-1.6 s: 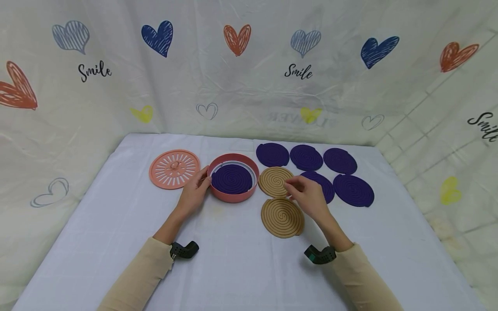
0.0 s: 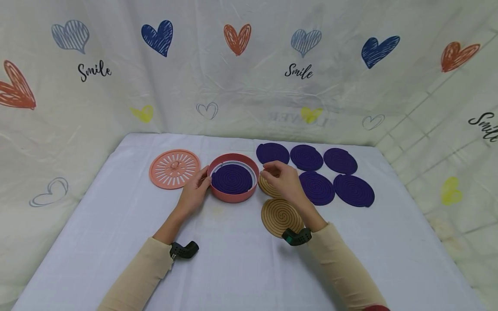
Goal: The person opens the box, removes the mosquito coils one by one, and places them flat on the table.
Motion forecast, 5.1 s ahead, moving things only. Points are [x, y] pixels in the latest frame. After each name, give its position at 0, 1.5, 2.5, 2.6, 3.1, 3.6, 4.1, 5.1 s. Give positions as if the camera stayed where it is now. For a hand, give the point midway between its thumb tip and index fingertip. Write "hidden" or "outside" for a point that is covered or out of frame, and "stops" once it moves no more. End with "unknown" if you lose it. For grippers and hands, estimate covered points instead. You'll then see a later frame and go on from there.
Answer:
right hand: [269, 170] [249, 168] [244, 169] [244, 170] [242, 171] [243, 170] [244, 166] [245, 166]

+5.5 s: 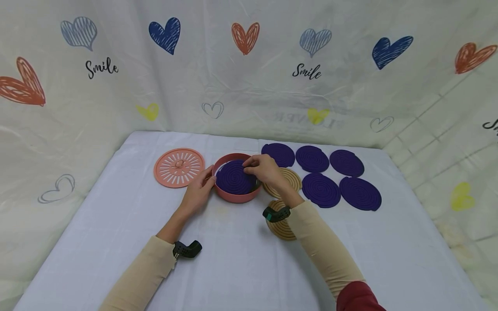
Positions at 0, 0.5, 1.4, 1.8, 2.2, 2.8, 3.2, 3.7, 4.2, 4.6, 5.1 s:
purple mosquito coil: [237, 177] [237, 176] [236, 176] [236, 174] [237, 174] [240, 174] [242, 175] [248, 176] [257, 178] [268, 180] [281, 184]
right hand: [250, 169] [250, 170] [250, 168] [251, 166] [253, 165] [257, 166] [260, 167] [266, 170] [276, 172] [287, 175] [300, 179]

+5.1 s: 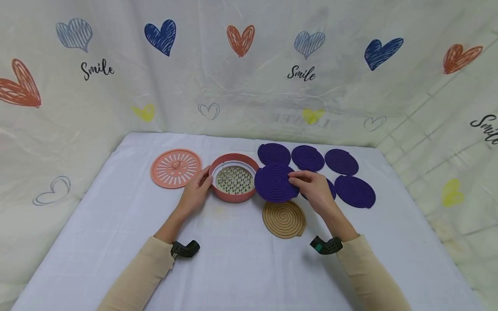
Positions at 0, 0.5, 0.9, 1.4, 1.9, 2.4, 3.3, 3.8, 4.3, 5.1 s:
purple mosquito coil: [277, 183] [288, 187] [299, 189] [307, 193] [320, 201] [328, 209] [332, 219] [332, 222] [329, 225] [328, 225]
right hand: [296, 178] [307, 181] [318, 185] [327, 189] [339, 198] [348, 205] [351, 214] [350, 217] [347, 219] [352, 222]

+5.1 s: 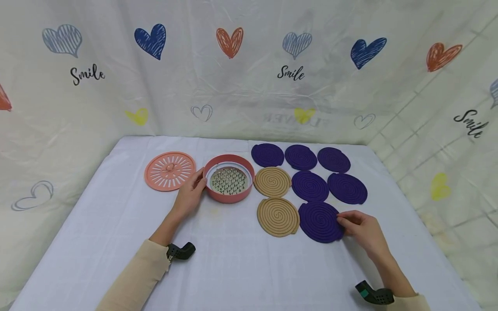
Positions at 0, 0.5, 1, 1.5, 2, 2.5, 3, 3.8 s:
left hand: [211, 173] [211, 173] [211, 173] [206, 168] [210, 160] [223, 167] [229, 174] unknown
right hand: [345, 218] [347, 217] [344, 208] [331, 198] [317, 183] [300, 178] [290, 179] unknown

